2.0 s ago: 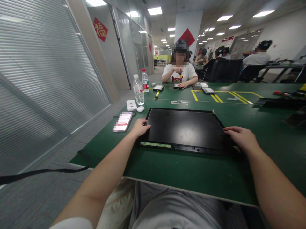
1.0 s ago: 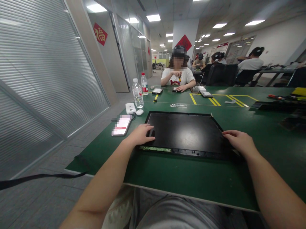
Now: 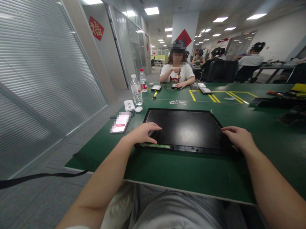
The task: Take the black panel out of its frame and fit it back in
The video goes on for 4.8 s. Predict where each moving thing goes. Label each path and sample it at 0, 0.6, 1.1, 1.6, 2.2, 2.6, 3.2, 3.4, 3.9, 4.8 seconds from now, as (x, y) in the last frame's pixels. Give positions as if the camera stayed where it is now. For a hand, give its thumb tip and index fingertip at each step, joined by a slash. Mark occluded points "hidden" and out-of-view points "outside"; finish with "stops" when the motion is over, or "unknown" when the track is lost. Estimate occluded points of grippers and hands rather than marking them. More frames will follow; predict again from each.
left hand: (156, 143)/(163, 131) (156, 143)/(160, 136) (158, 136)/(158, 132) (143, 126)/(146, 125) (141, 128)/(146, 126) (142, 127)/(147, 124) (142, 125)/(144, 126) (143, 125)/(146, 127) (148, 117)/(147, 115) (149, 122)/(146, 115)

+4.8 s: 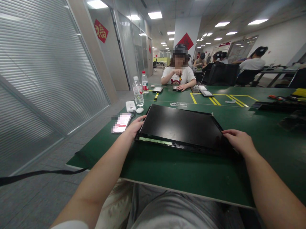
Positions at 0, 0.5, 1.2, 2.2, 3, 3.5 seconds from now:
flat black display panel: (182, 125) (183, 125) (183, 125) (183, 126) (185, 119) (188, 117)
left hand: (150, 123)/(146, 116) (152, 119)/(150, 118) (151, 120)/(150, 120) (154, 122)/(151, 120) (152, 118)/(150, 113) (150, 116)/(148, 111)

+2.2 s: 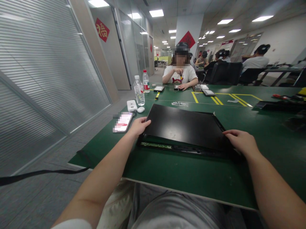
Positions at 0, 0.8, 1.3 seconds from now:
flat black display panel: (184, 125) (187, 118) (190, 116)
left hand: (155, 121)/(152, 120) (153, 118)/(151, 112) (151, 115)/(149, 110)
right hand: (225, 135)/(223, 136) (229, 132)/(229, 133) unknown

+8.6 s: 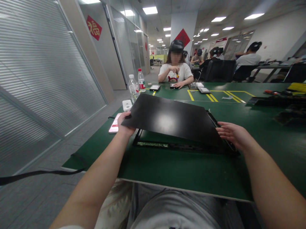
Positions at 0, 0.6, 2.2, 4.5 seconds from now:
flat black display panel: (173, 119) (175, 120) (179, 123) (179, 123)
left hand: (131, 113)/(134, 106) (139, 115)/(142, 106) (143, 119)/(146, 110) (145, 120)/(148, 112)

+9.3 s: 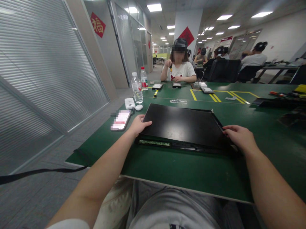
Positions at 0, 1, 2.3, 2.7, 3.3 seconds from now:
left hand: (154, 123)/(147, 117) (149, 120)/(150, 115) (149, 121)/(151, 114) (149, 119)/(150, 113) (151, 118)/(150, 112)

